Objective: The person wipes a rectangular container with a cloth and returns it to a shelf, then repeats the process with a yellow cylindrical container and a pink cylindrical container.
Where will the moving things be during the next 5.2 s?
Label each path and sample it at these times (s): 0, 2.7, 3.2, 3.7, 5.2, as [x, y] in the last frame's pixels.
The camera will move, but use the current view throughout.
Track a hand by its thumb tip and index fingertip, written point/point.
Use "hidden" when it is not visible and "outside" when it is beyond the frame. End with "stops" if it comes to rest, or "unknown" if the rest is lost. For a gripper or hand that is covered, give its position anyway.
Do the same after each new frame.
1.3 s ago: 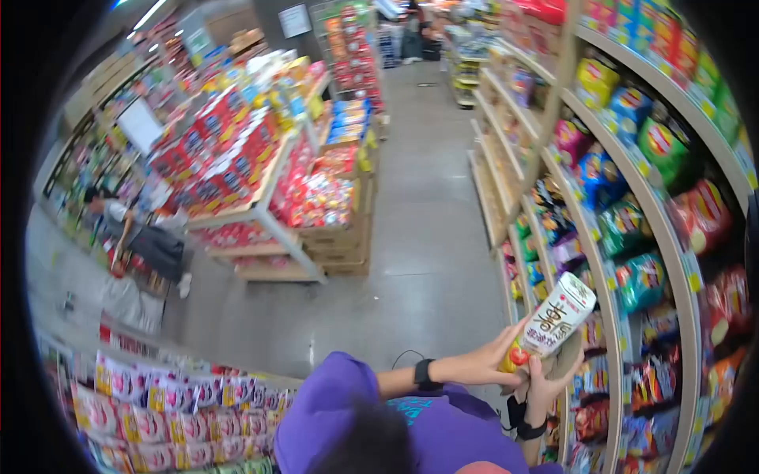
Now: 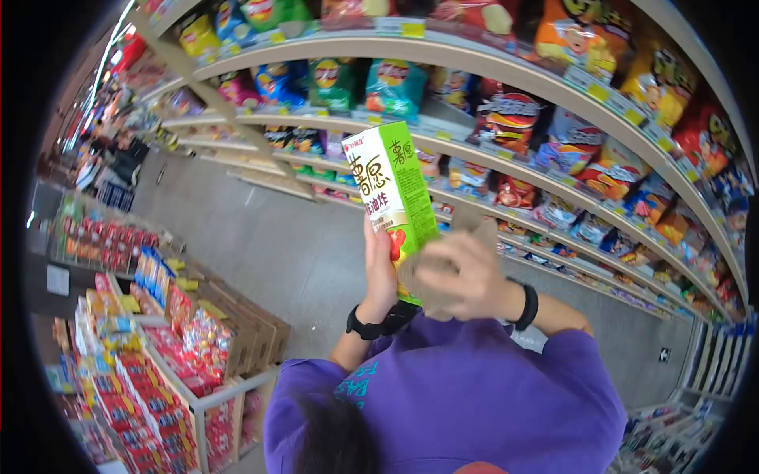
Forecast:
brown cloth: [446, 267] hidden hidden [747, 213] [519, 243]

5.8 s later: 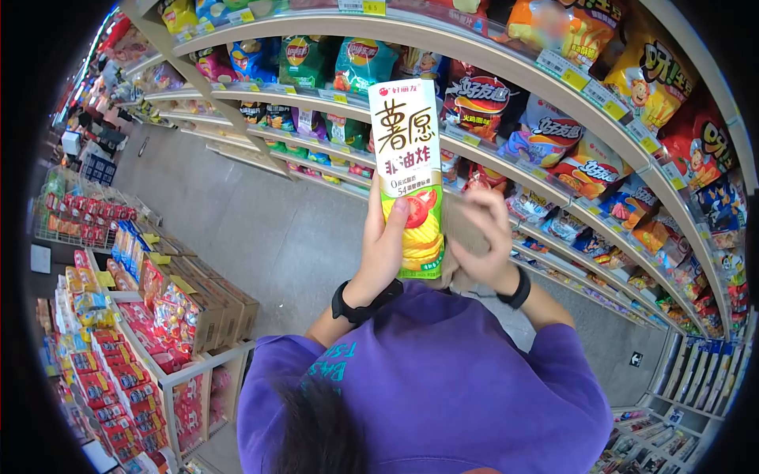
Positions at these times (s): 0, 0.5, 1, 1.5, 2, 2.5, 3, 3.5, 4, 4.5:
white and green tomato chip box: [409, 178] [393, 169] [417, 178] [396, 192] [430, 218] [452, 214] [487, 243] [531, 239] [530, 238] [505, 222]
brown cloth: [464, 237] [445, 249] [474, 212] [467, 266] [550, 241] [566, 252] [634, 261] [654, 273] [643, 280] [632, 267]
left hand: [405, 199]/[389, 163] [391, 189]/[377, 160] [392, 192]/[400, 168] [421, 210]/[407, 178] [447, 222]/[473, 216] [495, 214]/[516, 211] [553, 277]/[551, 220] [575, 265]/[603, 230] [570, 261]/[600, 221] [536, 245]/[574, 206]
right hand: [453, 231]/[458, 205] [439, 232]/[445, 206] [458, 198]/[467, 171] [466, 239]/[476, 208] [524, 261]/[545, 229] [542, 260]/[569, 232] [617, 254]/[647, 237] [643, 280]/[663, 250] [632, 292]/[649, 263] [615, 279]/[624, 242]

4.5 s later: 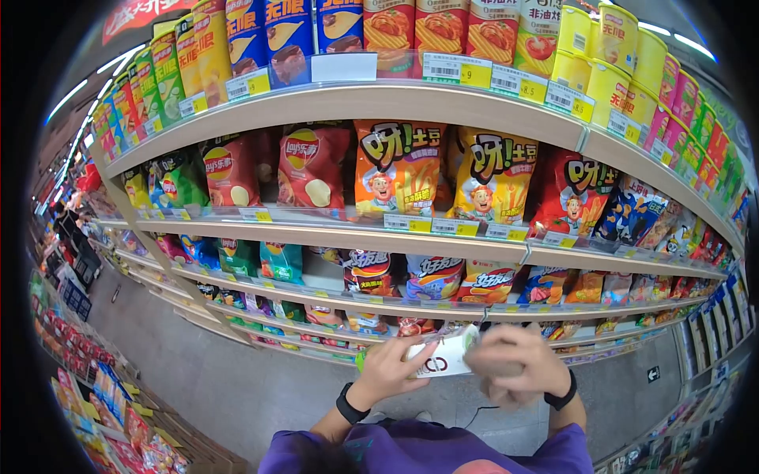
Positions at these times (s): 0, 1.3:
white and green tomato chip box: [432, 354] [343, 318]
brown cloth: [500, 366] [391, 393]
left hand: [424, 377]/[433, 341] [335, 342]/[335, 302]
right hand: [492, 381]/[476, 354] [384, 388]/[413, 348]

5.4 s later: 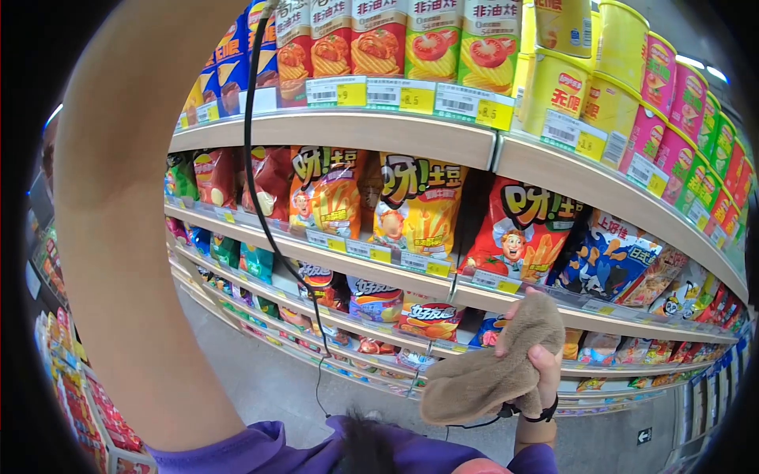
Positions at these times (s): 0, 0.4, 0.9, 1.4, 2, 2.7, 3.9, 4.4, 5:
brown cloth: hidden hidden hidden [526, 382] [429, 400] [273, 409] [268, 417] [417, 447] [479, 470]
yellow cylindrical chip canister: [563, 24] [563, 24] [563, 24] [573, 41] [403, 334] [295, 399] [276, 397] [391, 438] [483, 433]

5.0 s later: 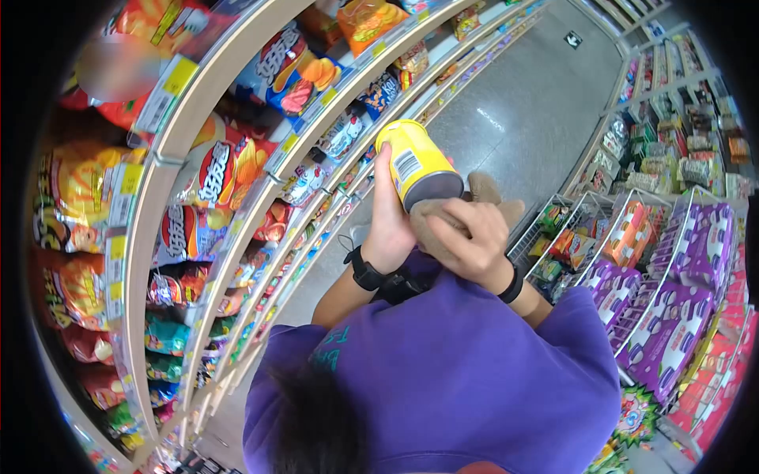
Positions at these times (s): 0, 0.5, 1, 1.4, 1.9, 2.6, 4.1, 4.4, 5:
brown cloth: [457, 223] [484, 210] [479, 214] [478, 210] [513, 198] [526, 208] [497, 245] [499, 237] [504, 228]
yellow cylindrical chip canister: [419, 166] [425, 166] [430, 167] [432, 156] [462, 171] [484, 188] [474, 173] [481, 177] [476, 181]
left hand: [379, 144]/[432, 146] [388, 140]/[434, 143] [400, 147]/[445, 154] [409, 136]/[446, 144] [466, 150]/[462, 138] [481, 216]/[499, 159] [478, 143]/[482, 145] [473, 143]/[491, 153] [462, 146]/[486, 165]
right hand: [435, 236]/[433, 220] [468, 217]/[478, 193] [448, 221]/[460, 195] [454, 224]/[460, 197] [499, 201]/[515, 174] [517, 212]/[529, 183] [496, 244]/[507, 218] [488, 224]/[511, 208] [505, 203]/[514, 197]

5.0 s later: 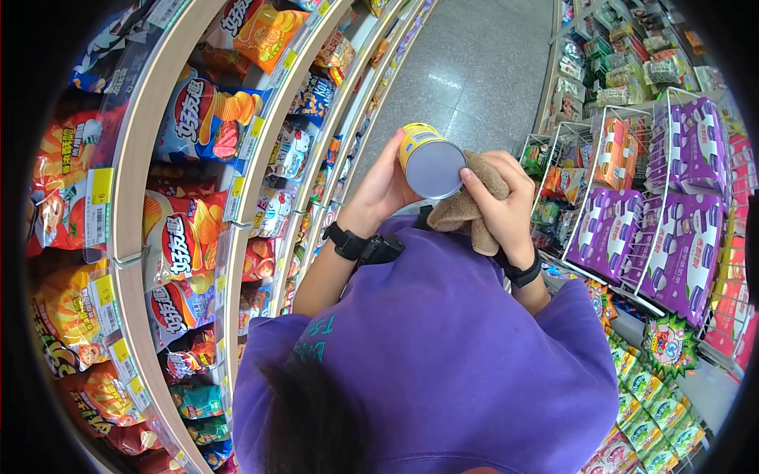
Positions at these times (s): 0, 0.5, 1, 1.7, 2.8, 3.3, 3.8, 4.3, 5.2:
brown cloth: [472, 201] [485, 196] [487, 197] [474, 203] [493, 219] [490, 224] [489, 221] [486, 214] [507, 258]
yellow cylindrical chip canister: [428, 159] [440, 163] [441, 171] [439, 172] [448, 179] [443, 184] [441, 181] [443, 170] [471, 222]
left hand: [399, 128]/[434, 137] [405, 137]/[445, 151] [407, 142]/[448, 156] [419, 144]/[418, 140] [404, 237]/[414, 243] [399, 241]/[401, 243] [403, 241]/[401, 233] [399, 240]/[359, 243] [464, 327]/[450, 289]
right hand: [464, 174]/[473, 163] [478, 169]/[488, 157] [471, 178]/[485, 157] [463, 208]/[470, 127] [437, 252]/[505, 162] [441, 249]/[491, 173] [443, 242]/[488, 172] [439, 234]/[489, 165] [467, 289]/[527, 215]

